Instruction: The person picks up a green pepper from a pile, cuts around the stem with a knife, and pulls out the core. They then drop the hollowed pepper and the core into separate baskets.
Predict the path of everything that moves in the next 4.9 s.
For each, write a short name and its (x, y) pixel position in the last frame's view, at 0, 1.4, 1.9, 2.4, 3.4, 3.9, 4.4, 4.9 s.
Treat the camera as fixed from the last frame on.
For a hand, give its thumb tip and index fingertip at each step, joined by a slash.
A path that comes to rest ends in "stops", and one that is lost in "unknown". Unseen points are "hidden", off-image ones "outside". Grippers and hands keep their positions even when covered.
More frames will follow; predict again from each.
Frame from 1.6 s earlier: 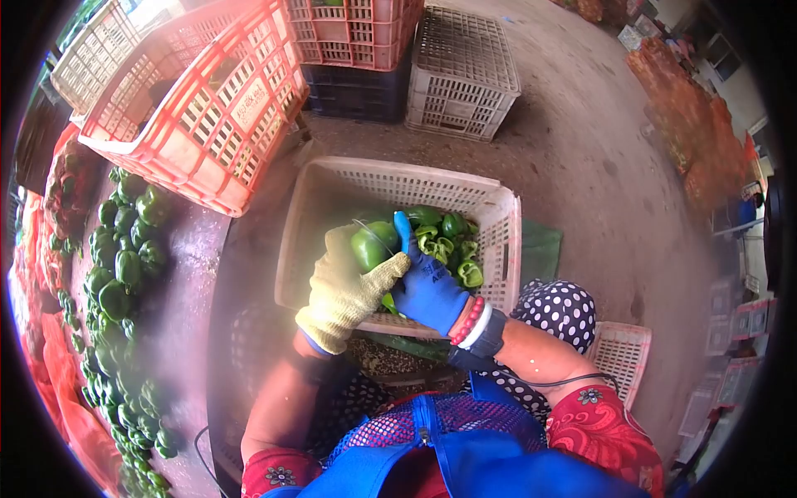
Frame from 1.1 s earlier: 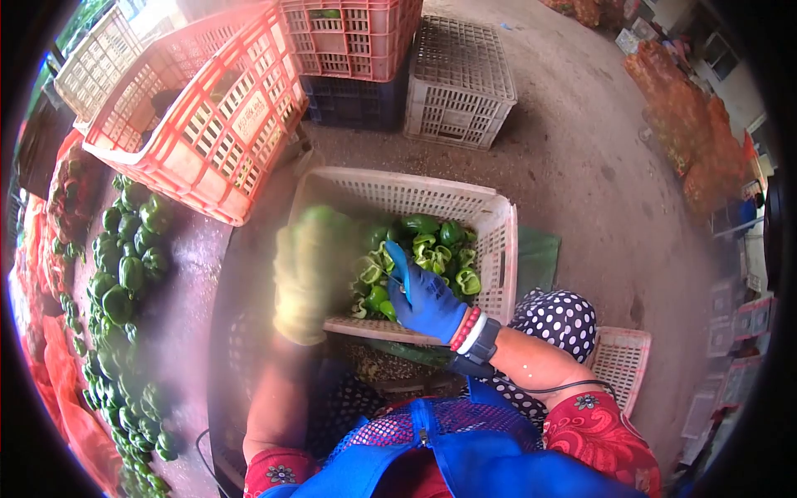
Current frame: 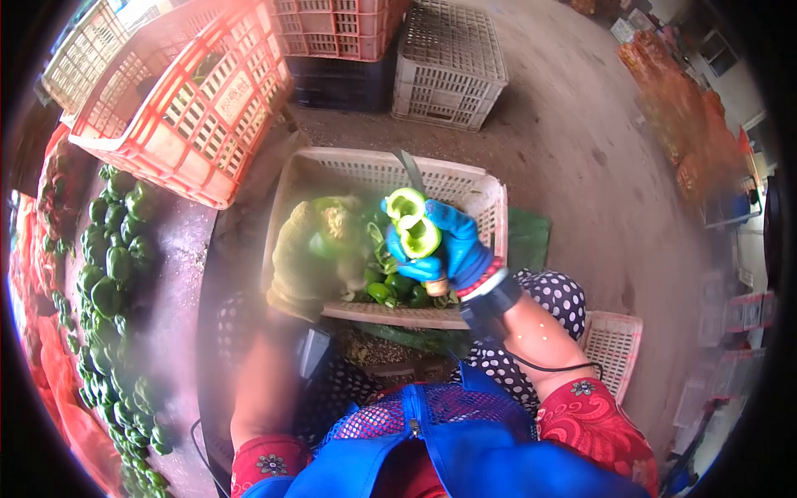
curved knife with wooden handle: (418, 193) (411, 223) (402, 212) (393, 228) (384, 209) (388, 208) (397, 202) (397, 213)
green bell pepper: (412, 224) (376, 243) (363, 234) (367, 247) (362, 247) (368, 239) (370, 229) (367, 242)
left hand: (304, 208)/(349, 203) (384, 236)/(383, 242) (369, 232)/(372, 230) (376, 247)/(381, 253) (371, 242)/(376, 245) (355, 225)/(370, 229) (357, 217)/(357, 213) (377, 233)/(382, 239)
right hand: (418, 204)/(381, 221) (385, 259)/(375, 232) (382, 240)/(370, 215) (373, 249)/(360, 228) (379, 227)/(358, 243) (378, 218)/(361, 241) (380, 215)/(363, 223) (385, 217)/(362, 235)

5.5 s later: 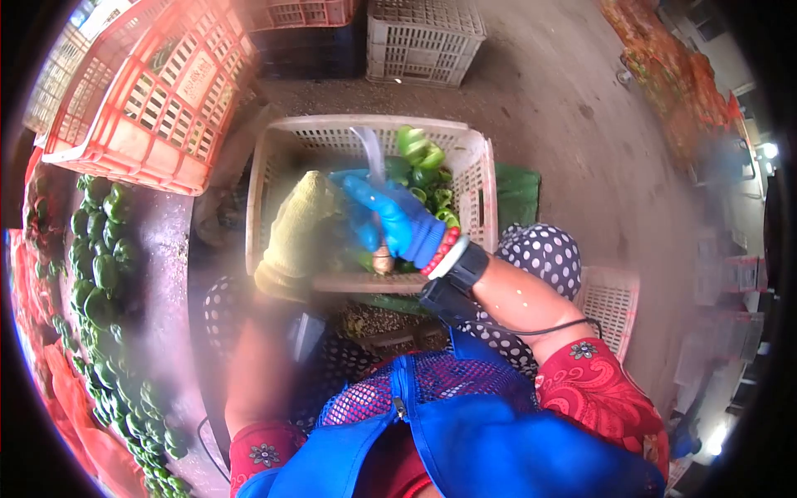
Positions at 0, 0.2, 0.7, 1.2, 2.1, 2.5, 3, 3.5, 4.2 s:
curved knife with wooden handle: (376, 174) (375, 197) (388, 187) (373, 180) (362, 189) (360, 201) (355, 205) (365, 208) (377, 178)
green bell pepper: (420, 149) (420, 174) hidden hidden hidden hidden hidden hidden hidden
green bell pepper: hidden hidden (144, 406) (143, 326) (318, 200) (316, 188) (328, 187) (328, 185) (336, 193)
left hand: (326, 190)/(339, 196) (285, 187)/(311, 180) (163, 403)/(160, 406) (146, 320)/(130, 312) (330, 217)/(324, 184) (322, 207)/(309, 194) (345, 206)/(315, 180) (339, 201)/(320, 173) (353, 215)/(315, 169)
right hand: (355, 190)/(339, 189) (359, 207)/(359, 209) (377, 161)/(359, 173) (363, 186)/(357, 194) (346, 216)/(333, 176) (362, 214)/(342, 161) (367, 216)/(359, 162) (367, 218)/(361, 171) (361, 207)/(346, 169)

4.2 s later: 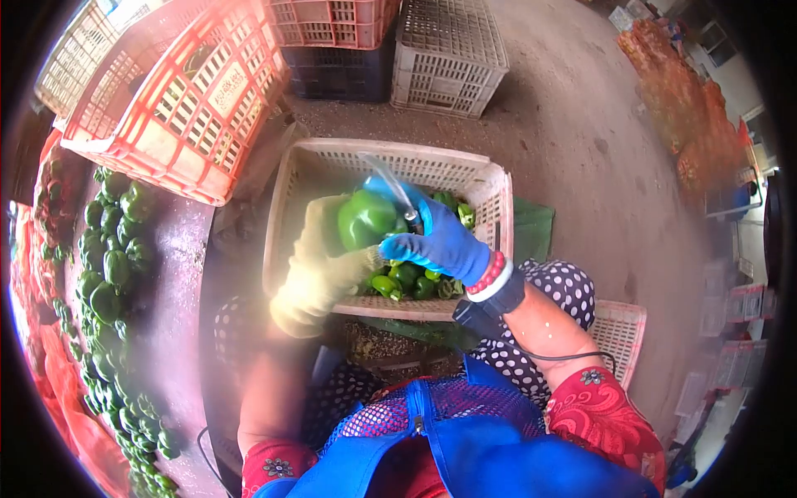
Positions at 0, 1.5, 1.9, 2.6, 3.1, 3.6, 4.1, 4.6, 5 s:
curved knife with wooden handle: (407, 209) (407, 210) (403, 218) (397, 196) hidden (186, 183) (308, 248) (370, 223) (390, 207)
green bell pepper: (367, 220) (371, 216) (378, 228) (378, 229) outside hidden hidden hidden hidden
green bell pepper: hidden hidden hidden hidden hidden (162, 433) (177, 417) (149, 225) (153, 201)
pale seedy pepper core: hidden (363, 209) (345, 214) (309, 225) (183, 400) hidden hidden hidden hidden
left hand: (386, 244)/(347, 195) (376, 212)/(357, 203) (376, 217)/(368, 216) (308, 207)/(324, 203) (172, 395)/(180, 386) (172, 430)/(153, 433) (190, 428)/(162, 412) (175, 280)/(144, 273) (176, 209)/(152, 189)
right hand: (391, 236)/(377, 197) (382, 243)/(376, 199) (379, 256)/(375, 206) (387, 225)/(359, 216) outside (174, 208)/(185, 187) (290, 271)/(289, 257) (355, 250)/(351, 238) (372, 230)/(372, 223)

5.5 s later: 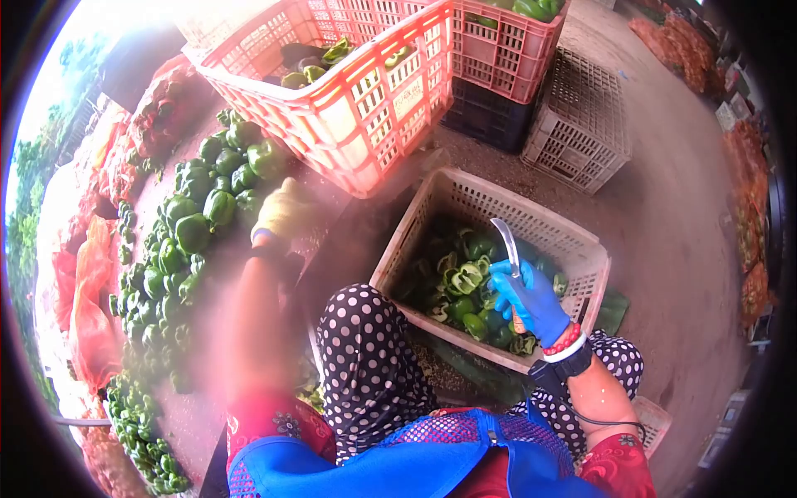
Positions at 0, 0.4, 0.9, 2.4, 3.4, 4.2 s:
curved knife with wooden handle: (514, 264) (508, 279) (536, 261) (517, 284) (548, 253) (528, 268)
green bell pepper: (303, 195) (462, 268) (504, 256) (492, 234) (513, 264) (507, 269)
left hand: (322, 204)/(304, 195) (476, 287)/(469, 264) (512, 292)/(505, 256) (502, 252)/(492, 239) (498, 274)/(505, 245) (503, 265)/(501, 271)
right hand: (499, 277)/(495, 270) (493, 298)/(482, 266) (507, 284)/(515, 230) (511, 287)/(518, 241) (542, 260)/(512, 255) (508, 286)/(505, 250)

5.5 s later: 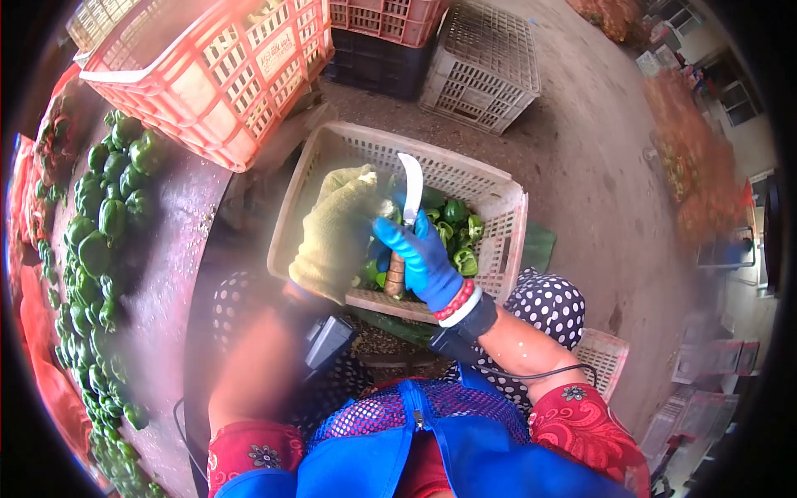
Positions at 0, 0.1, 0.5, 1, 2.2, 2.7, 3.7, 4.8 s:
curved knife with wooden handle: (410, 212) (420, 202) (428, 216) (428, 210) (433, 194) (399, 206) (381, 230) (400, 220)
green bell pepper: (386, 218) (381, 210) (398, 243) (399, 228) (416, 222) (367, 246) hidden hidden
green bell pepper: (95, 253) (95, 253) (95, 253) (95, 253) (95, 253) (95, 253) (129, 217) (340, 191)
pale seedy pepper core: hidden (391, 203) (400, 234) (393, 222) (395, 213) (262, 365) hidden hidden
left hand: (362, 184)/(368, 174) (368, 182)/(369, 167) (398, 240)/(394, 221) (404, 219)/(392, 231) (393, 207)/(404, 201) (268, 362)/(266, 370) (175, 226)/(155, 198) (358, 216)/(336, 171)
right hand: (391, 230)/(389, 209) (400, 220)/(392, 204) (407, 238)/(408, 216) (416, 230)/(405, 217) (425, 200)/(396, 208) (393, 248)/(395, 216) (364, 252)/(356, 243) (392, 230)/(397, 167)

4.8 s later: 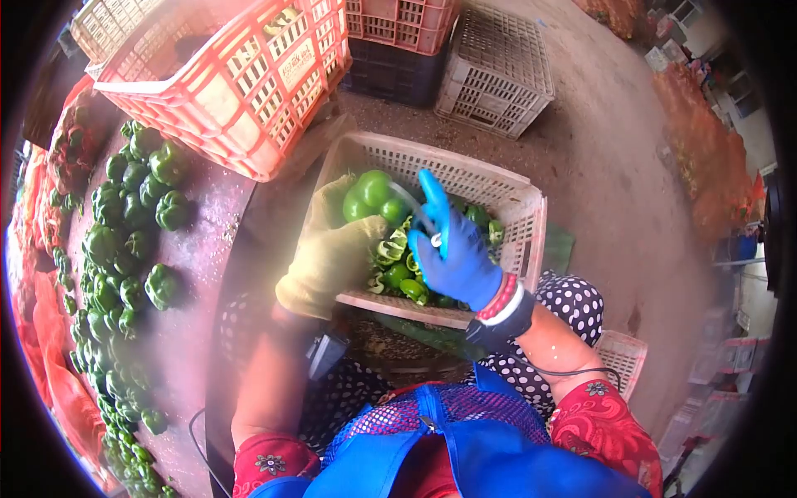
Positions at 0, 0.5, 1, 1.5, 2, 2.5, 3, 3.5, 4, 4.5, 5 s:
curved knife with wooden handle: (427, 227) (426, 239) (431, 232) (466, 220) (470, 219) (492, 198) (457, 214) (468, 220) (468, 226) (465, 222) (478, 201)
green bell pepper: (375, 200) (411, 204) (436, 204) (445, 220) (444, 225) (499, 238) (437, 198) (447, 219) (440, 231) (450, 233) (462, 224)
pale seedy pepper core: hidden hidden hidden hidden hidden (411, 214) (429, 194) (437, 218) (429, 230) (426, 230) (349, 331)
left hand: (388, 224)/(363, 180) (416, 234)/(379, 189) (426, 230)/(400, 188) (446, 262)/(411, 190) (425, 255)/(417, 205) (403, 235)/(407, 199) (432, 213)/(405, 166) (438, 240)/(423, 205) (453, 255)/(415, 238) (451, 240)/(446, 236) (311, 267)/(343, 293)
right hand: (419, 237)/(424, 175) (427, 247)/(444, 184) (434, 236)/(451, 182) (441, 244)/(433, 183) (439, 249)/(430, 203) (514, 218)/(456, 212) (441, 218)/(424, 219) (445, 243)/(438, 204) (443, 238)/(430, 217) (439, 230)/(422, 223) (455, 227)/(447, 211)

